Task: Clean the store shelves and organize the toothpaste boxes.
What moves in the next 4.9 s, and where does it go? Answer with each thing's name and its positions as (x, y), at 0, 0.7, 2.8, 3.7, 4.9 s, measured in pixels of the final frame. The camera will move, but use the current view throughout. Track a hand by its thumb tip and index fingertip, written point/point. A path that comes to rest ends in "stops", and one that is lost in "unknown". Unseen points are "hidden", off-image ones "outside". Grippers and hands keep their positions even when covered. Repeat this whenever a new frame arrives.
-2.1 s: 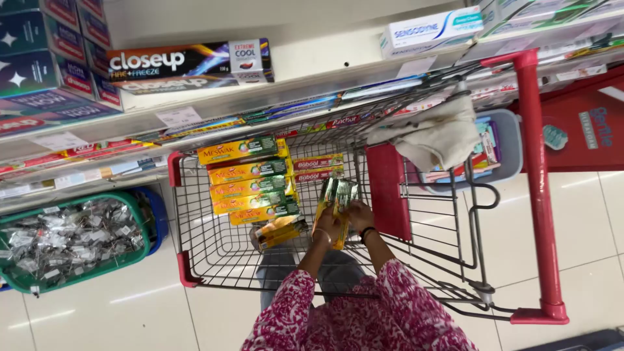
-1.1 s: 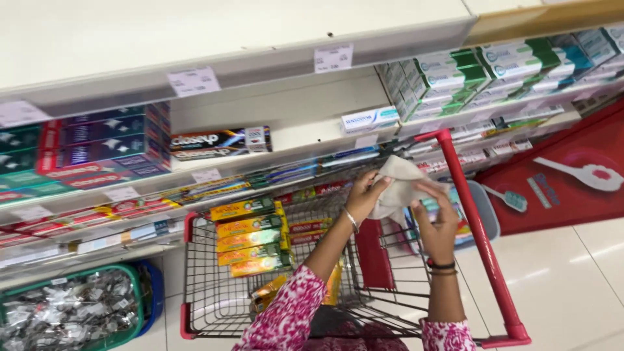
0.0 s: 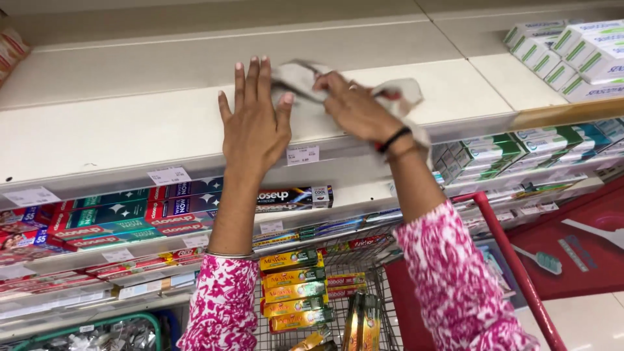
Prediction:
off-white cleaning cloth: (341, 93) (422, 64) hidden (498, 103) (74, 155)
left hand: (291, 97)/(265, 63) (257, 125)/(235, 101) (67, 164)/(11, 118) (118, 156)/(89, 121) (60, 204)/outside
right hand: (327, 101)/(322, 90) (413, 57)/(412, 37) unknown

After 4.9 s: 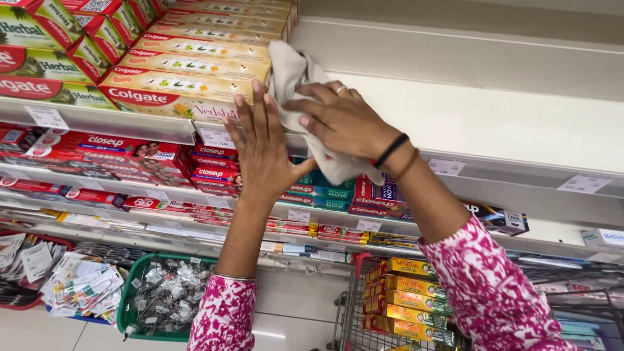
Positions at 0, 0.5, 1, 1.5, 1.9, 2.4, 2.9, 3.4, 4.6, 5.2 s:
off-white cleaning cloth: (307, 107) (563, 151) (553, 147) outside outside (481, 134) (289, 105) (420, 122) outside outside
left hand: (321, 152)/(264, 96) (378, 159)/(358, 108) (501, 176)/(500, 135) (600, 185)/(592, 150) (582, 185)/(583, 149) (406, 188)/(412, 129) (246, 158)/(228, 104) (261, 157)/(247, 110) (602, 221)/(599, 166) (617, 203)/(610, 168)
right hand: (303, 120)/(290, 104) (585, 182)/(585, 158) (546, 187)/(566, 162) outside outside (464, 174)/(487, 143) (262, 143)/(280, 116) (383, 159)/(418, 132) outside outside

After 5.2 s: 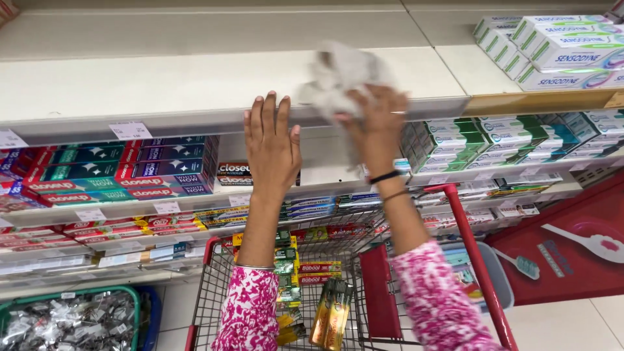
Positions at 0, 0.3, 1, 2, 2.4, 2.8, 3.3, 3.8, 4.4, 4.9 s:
off-white cleaning cloth: (343, 80) (356, 79) (318, 84) (337, 88) (422, 89) (315, 231) (295, 289) (303, 299) (284, 267) (277, 281)
yellow-green Meswak toothpaste box: (269, 299) (269, 299) (269, 299) (269, 299) (269, 299) (269, 299) (268, 296) (266, 284) (269, 289) (267, 298)
left hand: (298, 126)/(285, 99) (285, 133)/(287, 98) (287, 139)/(285, 99) (285, 143)/(290, 100) (285, 150)/(293, 105) (254, 256)/(251, 241) (254, 288)/(239, 278) (252, 283)/(241, 276) (254, 298)/(257, 291) (258, 308)/(249, 294)
right hand: (337, 117)/(353, 92) (350, 118)/(366, 91) (313, 120)/(327, 94) (342, 119)/(351, 98) (405, 115)/(419, 96) (333, 231)/(335, 219) (295, 282)/(311, 273) (310, 282)/(313, 277) (276, 277)/(271, 266) (280, 283)/(269, 268)

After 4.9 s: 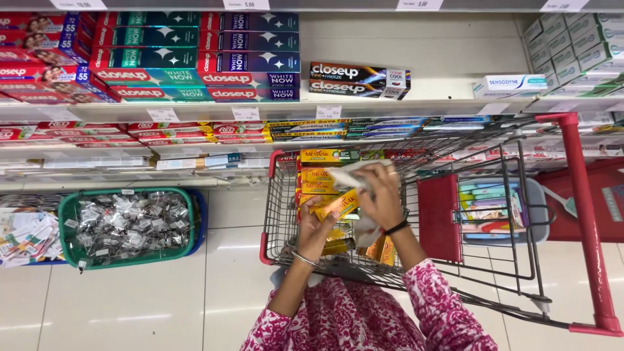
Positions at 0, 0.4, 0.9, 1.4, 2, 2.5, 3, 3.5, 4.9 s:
off-white cleaning cloth: (359, 190) (352, 198) (363, 200) (338, 188) (353, 201) (365, 193) (375, 198) (357, 207) (348, 206)
yellow-green Meswak toothpaste box: (341, 205) (334, 203) (339, 198) (332, 198) (336, 202) (341, 200) (345, 203) (340, 194) (305, 201)
left hand: (335, 213)/(324, 199) (330, 218)/(319, 203) (328, 218)/(320, 195) (328, 205)/(322, 191) (325, 215)/(323, 197) (330, 217)/(322, 197) (339, 210)/(339, 187) (330, 208)/(333, 182) (298, 189)/(301, 186)
right hand: (362, 193)/(352, 175) (353, 193)/(344, 182) (374, 170)/(374, 161) (347, 195)/(341, 177) (365, 186)/(357, 174) (378, 176)/(369, 174) (385, 187)/(385, 180) (365, 223)/(353, 213) (346, 219)/(341, 199)

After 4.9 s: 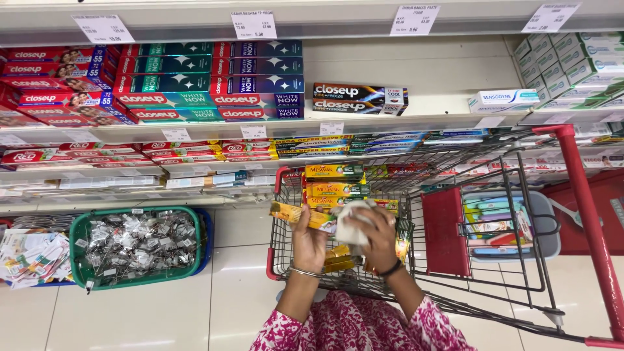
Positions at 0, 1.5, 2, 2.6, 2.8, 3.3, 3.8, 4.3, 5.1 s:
off-white cleaning cloth: (353, 222) (346, 196) stops
yellow-green Meswak toothpaste box: (310, 218) (320, 10) outside outside outside stops
yellow-green Meswak toothpaste box: (375, 256) (375, 256) (375, 256) (375, 256) (375, 256) (390, 263) (395, 265) (394, 259) (341, 212)
left hand: (304, 207)/(306, 204) (250, 37)/(212, 3) outside outside (222, 13)/outside (312, 207)/(311, 199) (394, 268)/(392, 271) (387, 256)/(392, 265) (316, 233)/(315, 215)
right hand: (351, 236)/(345, 216) (400, 32)/(403, 2) outside outside outside (362, 214)/(363, 211) (406, 275)/(408, 281) (402, 257)/(410, 271) (377, 212)/(373, 205)

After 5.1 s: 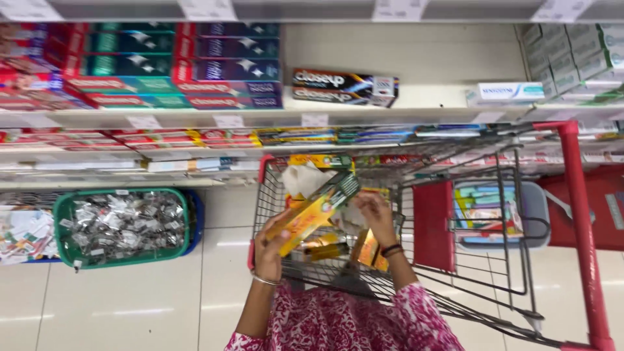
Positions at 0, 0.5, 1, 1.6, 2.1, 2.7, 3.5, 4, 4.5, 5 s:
off-white cleaning cloth: (310, 182) (316, 198) (307, 180) (292, 211) (305, 227) (322, 208) (325, 216) (336, 209) (343, 202) (344, 220)
yellow-green Meswak toothpaste box: (312, 214) (244, 188) (275, 201) (299, 198) (296, 192) (294, 206) (298, 216) (307, 217) stops
left hand: (289, 232)/(291, 212) (229, 201)/(238, 189) (253, 206)/(272, 197) (268, 206)/(285, 200) (288, 209)/(298, 200) (307, 232)/(291, 208) (296, 229)/(292, 202) (286, 215)/(295, 205) (282, 215)/(300, 210) (302, 218)/(305, 204)
right hand: (358, 208)/(355, 201) (316, 199)/(327, 179) (305, 200)/(306, 176) (312, 219)/(292, 202) (322, 215)/(300, 204) (329, 199)/(313, 190) (341, 199)/(324, 182) (347, 202)/(334, 187) (342, 206)/(338, 178) (342, 206)/(340, 180)

